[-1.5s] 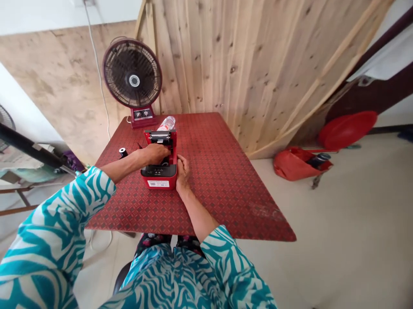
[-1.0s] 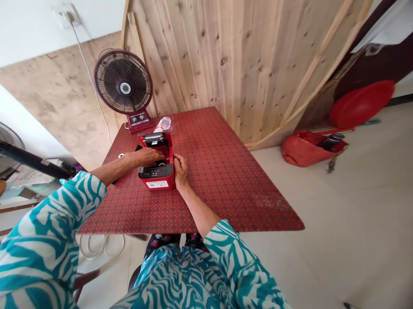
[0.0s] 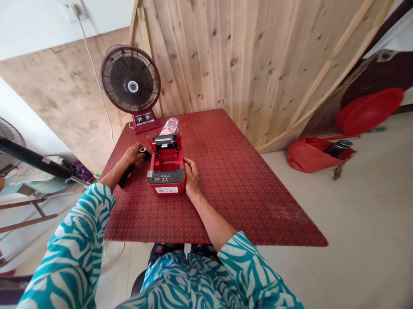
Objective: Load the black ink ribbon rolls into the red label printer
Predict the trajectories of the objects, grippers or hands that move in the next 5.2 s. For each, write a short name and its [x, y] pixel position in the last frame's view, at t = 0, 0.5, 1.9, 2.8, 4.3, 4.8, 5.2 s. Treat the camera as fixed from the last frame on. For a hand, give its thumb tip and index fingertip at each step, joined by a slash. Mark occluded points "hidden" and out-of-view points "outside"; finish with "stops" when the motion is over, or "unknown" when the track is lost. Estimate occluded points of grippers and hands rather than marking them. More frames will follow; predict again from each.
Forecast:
black ink ribbon roll: [128, 161] [128, 161] [159, 159] [163, 173] [143, 154] [164, 159] [169, 160]
left hand: [144, 156]/[144, 150] [127, 162]/[125, 155] [158, 163]/[153, 153] [154, 182]/[154, 166] [144, 160]/[140, 154] [168, 168]/[167, 159] [168, 170]/[171, 160]
right hand: [186, 164]/[182, 159] [186, 164]/[182, 159] [185, 164]/[181, 159] [176, 173]/[170, 167] [172, 169]/[170, 164] [204, 161]/[203, 158] [201, 164]/[200, 160]

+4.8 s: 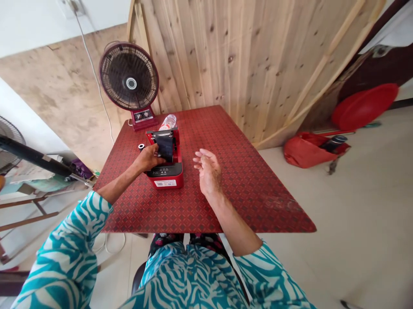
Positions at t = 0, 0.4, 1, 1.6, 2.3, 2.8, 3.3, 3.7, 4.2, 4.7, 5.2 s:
black ink ribbon roll: [163, 154] [168, 155] [167, 164] hidden hidden hidden hidden hidden [165, 158] [167, 159] [168, 156]
left hand: [167, 162]/[166, 154] [167, 165]/[170, 155] [165, 165]/[166, 165] [165, 181]/[167, 176] [153, 158]/[150, 152] [154, 162]/[153, 153] [153, 162]/[153, 154] [152, 170]/[154, 155] [153, 170]/[155, 155] [165, 162]/[169, 161] [166, 159]/[168, 154]
right hand: [202, 155]/[200, 151] [198, 157]/[198, 154] [187, 155]/[187, 152] [179, 135]/[176, 137] [180, 158]/[181, 150] [179, 160]/[180, 148] [181, 159]/[181, 149] [188, 155]/[185, 151] [189, 155]/[184, 151] stops

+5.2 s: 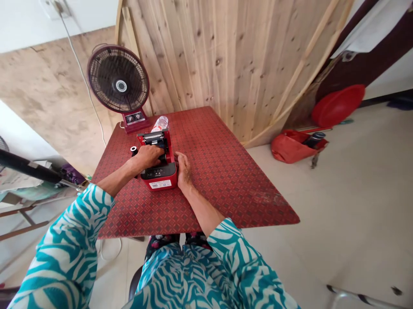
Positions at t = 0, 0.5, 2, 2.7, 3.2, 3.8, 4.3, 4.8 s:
black ink ribbon roll: [161, 157] [112, 149] hidden [120, 159] stops
black ink ribbon roll: [134, 151] [134, 151] [133, 157] [151, 156] [159, 158] [157, 162] [156, 165] [157, 166]
left hand: [159, 160]/[161, 155] [116, 154]/[112, 146] [127, 160]/[131, 152] [149, 161]/[147, 153] [152, 160]/[158, 155] [156, 162]/[157, 161] [149, 166]/[155, 162] [142, 139]/[142, 132]
right hand: [180, 155]/[175, 153] [179, 156]/[175, 154] [179, 157]/[175, 156] [179, 156]/[175, 155] [180, 155]/[174, 154] [175, 156]/[173, 151] [161, 167]/[159, 168] [163, 184]/[160, 185]

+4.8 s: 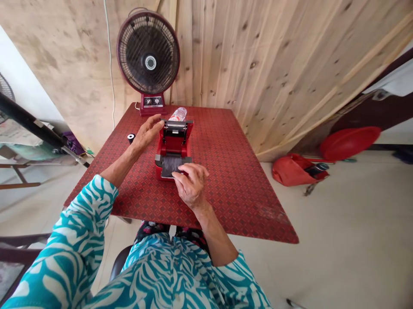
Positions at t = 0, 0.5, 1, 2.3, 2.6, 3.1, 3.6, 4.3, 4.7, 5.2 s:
black ink ribbon roll: [173, 155] hidden hidden hidden [173, 150] [174, 150] [175, 148] [142, 130] [147, 134] [146, 135]
left hand: [164, 123]/[163, 116] [163, 147]/[162, 130] [160, 148]/[156, 132] [158, 159]/[162, 141] [158, 158]/[161, 141] [170, 150]/[174, 149] [172, 150]/[176, 145] [141, 134]/[143, 128] [147, 135]/[144, 129] [133, 145]/[132, 137]
right hand: [176, 175]/[173, 175] [177, 178]/[173, 177] [188, 149]/[192, 140] [197, 155]/[195, 152] [195, 155]/[194, 152] [194, 155]/[191, 151] [193, 153]/[188, 150] [193, 154]/[189, 151] stops

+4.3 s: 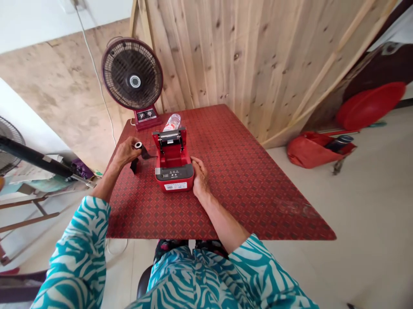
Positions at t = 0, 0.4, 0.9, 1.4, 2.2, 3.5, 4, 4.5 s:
black ink ribbon roll: hidden hidden [132, 157] [150, 154] [174, 161] hidden hidden hidden
left hand: [140, 151]/[140, 145] [146, 150]/[143, 145] [134, 163]/[132, 155] [150, 162]/[150, 152] [174, 159]/[178, 156] [175, 181]/[179, 181] [157, 161]/[154, 155] [161, 166]/[159, 154]
right hand: [193, 161]/[190, 159] [193, 162]/[190, 159] [193, 162]/[190, 160] [193, 161]/[189, 159] [194, 159]/[190, 155] [194, 144]/[188, 144] [192, 158]/[192, 154] [194, 161]/[191, 154]

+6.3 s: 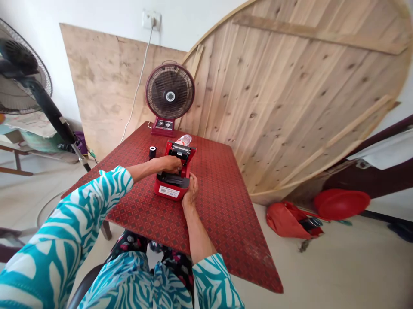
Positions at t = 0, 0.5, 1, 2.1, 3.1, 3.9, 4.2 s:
black ink ribbon roll: [174, 170] [176, 166] [139, 152] hidden [142, 153] stops
black ink ribbon roll: [152, 152] [152, 152] [152, 152] [158, 154] [175, 170] stops
left hand: [176, 174]/[178, 177] [174, 170]/[181, 166] [140, 155]/[139, 149] [159, 157]/[161, 152] [174, 174]/[174, 171] [168, 185]/[173, 183] [166, 188]/[172, 183]
right hand: [191, 178]/[187, 174] [190, 177]/[186, 172] [190, 178]/[187, 173] [190, 176]/[187, 171] [190, 175]/[186, 170] [191, 174]/[187, 169] [199, 149]/[195, 146]

